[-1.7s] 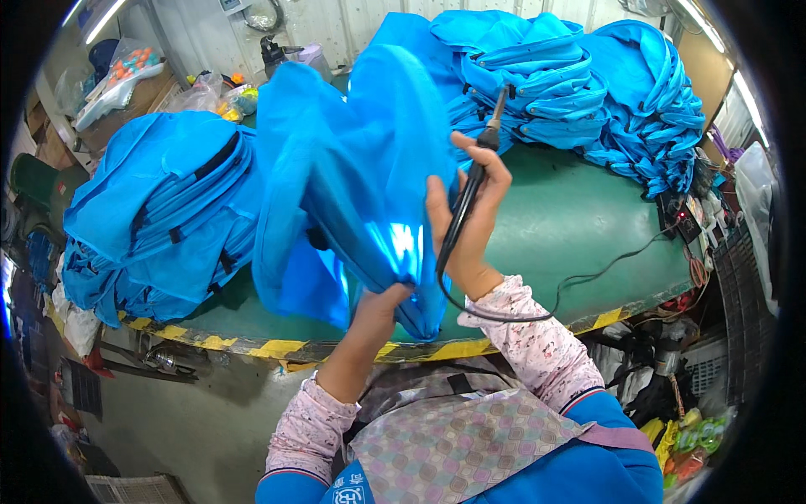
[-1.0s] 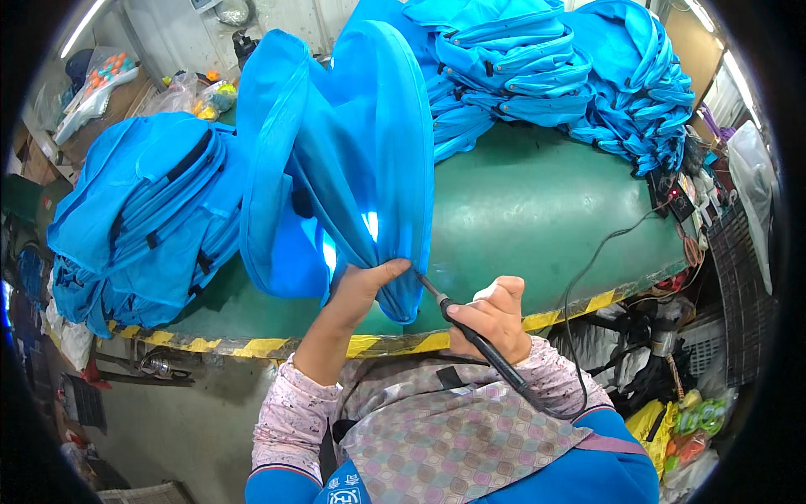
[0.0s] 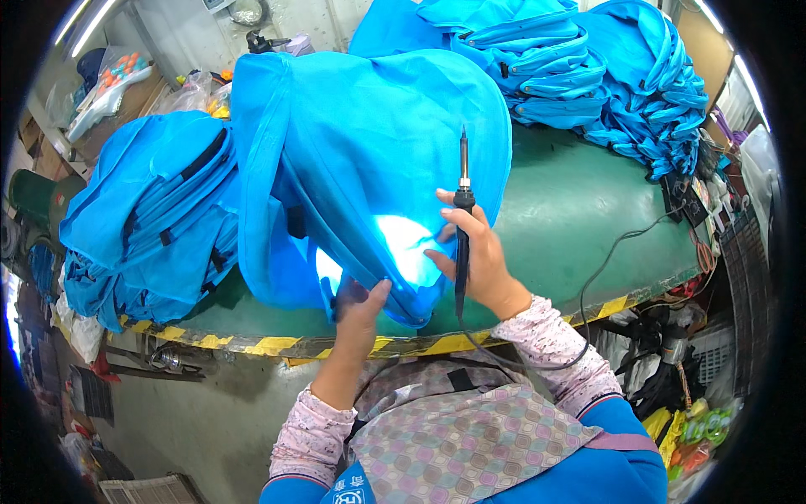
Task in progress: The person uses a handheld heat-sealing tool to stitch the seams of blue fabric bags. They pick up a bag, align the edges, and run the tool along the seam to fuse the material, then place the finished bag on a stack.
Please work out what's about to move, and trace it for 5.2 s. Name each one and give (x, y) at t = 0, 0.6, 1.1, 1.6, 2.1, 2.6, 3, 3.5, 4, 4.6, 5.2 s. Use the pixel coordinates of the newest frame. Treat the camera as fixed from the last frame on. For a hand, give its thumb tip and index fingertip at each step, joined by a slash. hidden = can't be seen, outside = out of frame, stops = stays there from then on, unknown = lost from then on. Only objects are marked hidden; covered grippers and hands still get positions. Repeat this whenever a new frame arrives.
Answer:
black corded soldering iron: (463, 224) (496, 291) (466, 326) (520, 166) (472, 202) (553, 165) (499, 139) (503, 270) (454, 339) (484, 227) (467, 326)
blue fabric canopy with bear print: (365, 176) (370, 184) (379, 181) (389, 176) (366, 184) (333, 172) (324, 192) (385, 168) (389, 165) (394, 167) (423, 158)
left hand: (390, 279)/(379, 260) (414, 277)/(398, 250) (417, 274)/(408, 257) (383, 309)/(359, 273) (334, 85)/(284, 66) (203, 21)/outside (385, 364)/(354, 335) (405, 271)/(388, 241) (403, 266)/(393, 248) (388, 285)/(379, 278) (411, 265)/(397, 264)
right hand: (428, 251)/(445, 214) (461, 289)/(467, 266) (435, 307)/(437, 286) (488, 175)/(509, 147) (436, 217)/(443, 193) (474, 178)/(514, 148) (443, 154)/(488, 114) (478, 283)/(490, 252) (430, 328)/(434, 310) (450, 241)/(469, 215) (438, 317)/(440, 293)

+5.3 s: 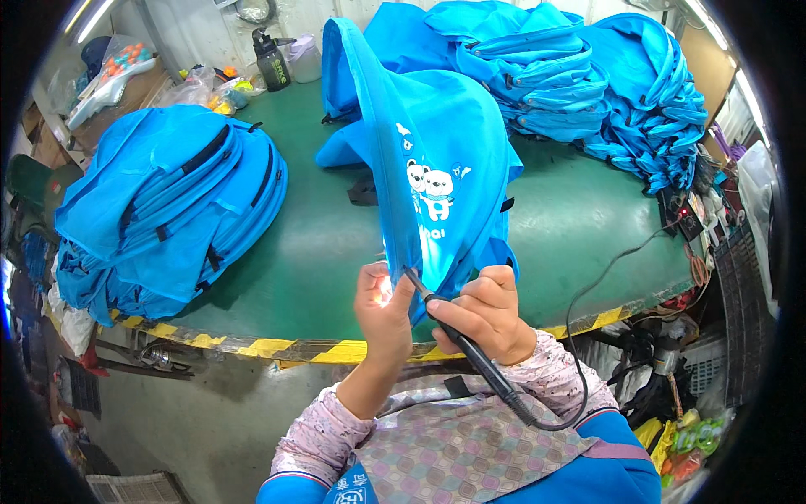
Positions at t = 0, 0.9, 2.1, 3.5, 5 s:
black corded soldering iron: (461, 335) (508, 177) (540, 202) (483, 173) (461, 338)
blue fabric canopy with bear print: (426, 166) (382, 101) (520, 31) stops
blue fabric canopy with bear print: (145, 168) (145, 168) (145, 168) (351, 181) (347, 169)
left hand: (411, 273)/(395, 271) (391, 247)/(379, 215) (257, 181)/(264, 159) (354, 305)/(327, 292) (410, 276)/(399, 251)
right hand: (432, 324)/(431, 302) (444, 208)/(501, 160) (536, 197)/(521, 188) (425, 190)/(468, 154) (446, 313)/(443, 300)

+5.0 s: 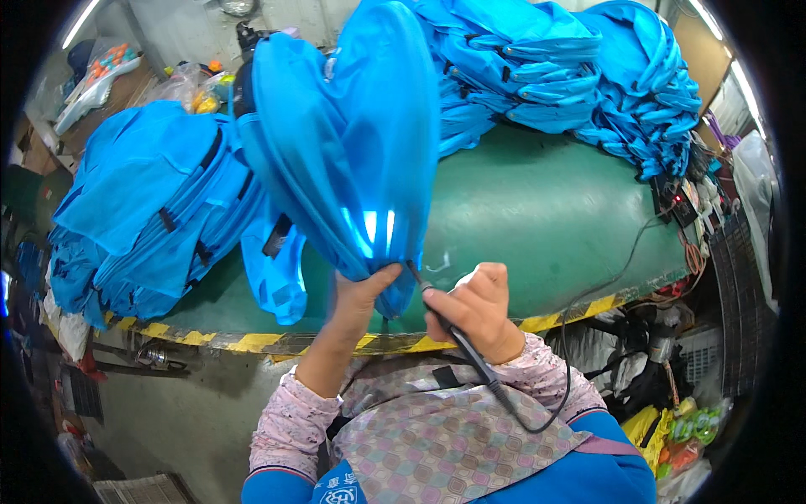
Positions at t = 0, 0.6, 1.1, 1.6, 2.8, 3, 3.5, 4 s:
black corded soldering iron: (453, 331) (471, 203) (434, 214) (427, 232) (537, 182) (514, 162) (660, 153) (458, 179)
blue fabric canopy with bear print: (343, 157) (365, 146) (353, 155) (376, 154) (361, 175) (358, 171) (335, 152) (340, 179)
left hand: (403, 266)/(393, 241) (401, 261)/(379, 230) (410, 255)/(396, 225) (395, 264)/(393, 252) (364, 298)/(360, 281) (315, 299)/(302, 278) outside (328, 241)/(339, 238)
right hand: (438, 306)/(435, 292) (443, 209)/(445, 192) (411, 230)/(414, 206) (399, 238)/(405, 224) (496, 185)/(530, 158) (477, 167)/(506, 136) (595, 142)/(648, 116) (411, 193)/(439, 159)

